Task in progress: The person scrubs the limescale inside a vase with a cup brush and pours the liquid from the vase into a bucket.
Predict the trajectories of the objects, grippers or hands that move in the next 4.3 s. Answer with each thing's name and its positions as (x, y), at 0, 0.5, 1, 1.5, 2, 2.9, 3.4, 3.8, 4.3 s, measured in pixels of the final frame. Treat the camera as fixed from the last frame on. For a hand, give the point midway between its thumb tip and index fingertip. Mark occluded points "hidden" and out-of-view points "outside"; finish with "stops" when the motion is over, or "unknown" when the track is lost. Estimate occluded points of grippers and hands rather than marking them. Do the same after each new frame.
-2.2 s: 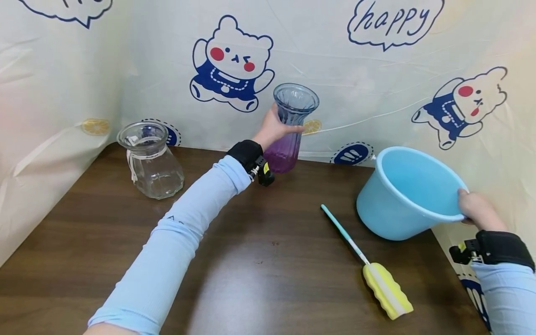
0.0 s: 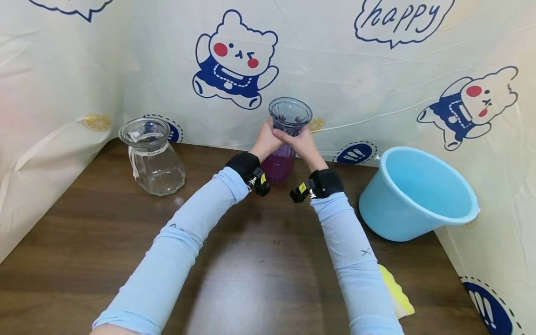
left hand: (277, 124) (275, 127) (272, 137) (250, 140) (218, 123) (133, 103) (118, 128) (138, 143) (140, 143)
right hand: (275, 120) (273, 125) (272, 133) (268, 163) (243, 144) (177, 129) (160, 142) (152, 150) (151, 153)

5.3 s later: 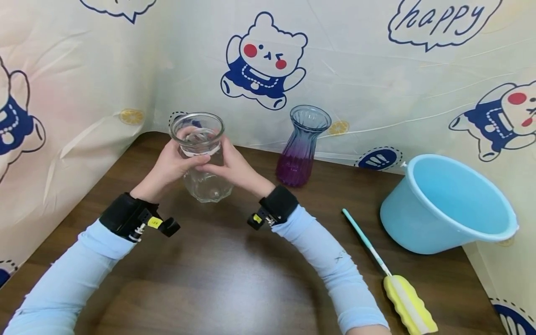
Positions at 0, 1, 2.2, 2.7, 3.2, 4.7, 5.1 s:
clear glass vase: (204, 160) (277, 192) (298, 234) stops
yellow sponge cup brush with teal handle: (388, 272) (388, 272) (388, 272) (388, 272) (389, 267) (387, 244) (404, 202)
left hand: (197, 143) (274, 182) (297, 226) stops
right hand: (196, 145) (274, 183) (295, 230) (301, 233) (337, 213) (373, 180) (423, 131)

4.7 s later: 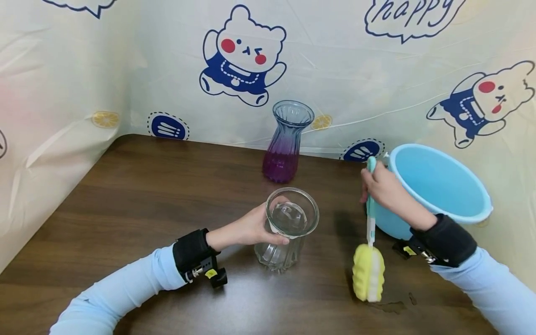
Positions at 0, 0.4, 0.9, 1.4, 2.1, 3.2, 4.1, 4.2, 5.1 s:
yellow sponge cup brush with teal handle: (370, 235) (386, 193) (406, 160) (388, 155) (345, 176) (295, 213) (292, 216) (295, 213) (323, 205)
right hand: (356, 172) (401, 122) (488, 80) (494, 82) (414, 112) (322, 168) (314, 173) (321, 172) (404, 192)

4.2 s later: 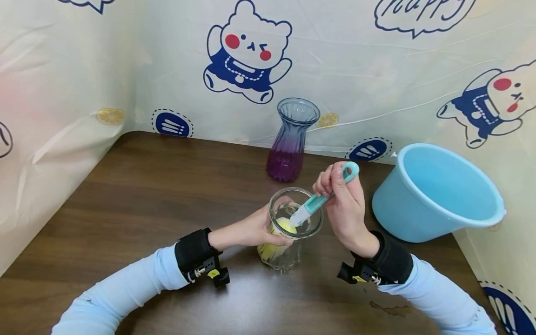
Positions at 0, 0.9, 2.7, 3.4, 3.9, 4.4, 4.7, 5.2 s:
yellow sponge cup brush with teal handle: (299, 216) (328, 207) (306, 202) (295, 216) (306, 200) (313, 195) (316, 193) (302, 217)
right hand: (326, 173) (415, 195) (301, 171) (279, 180) (309, 148) unknown

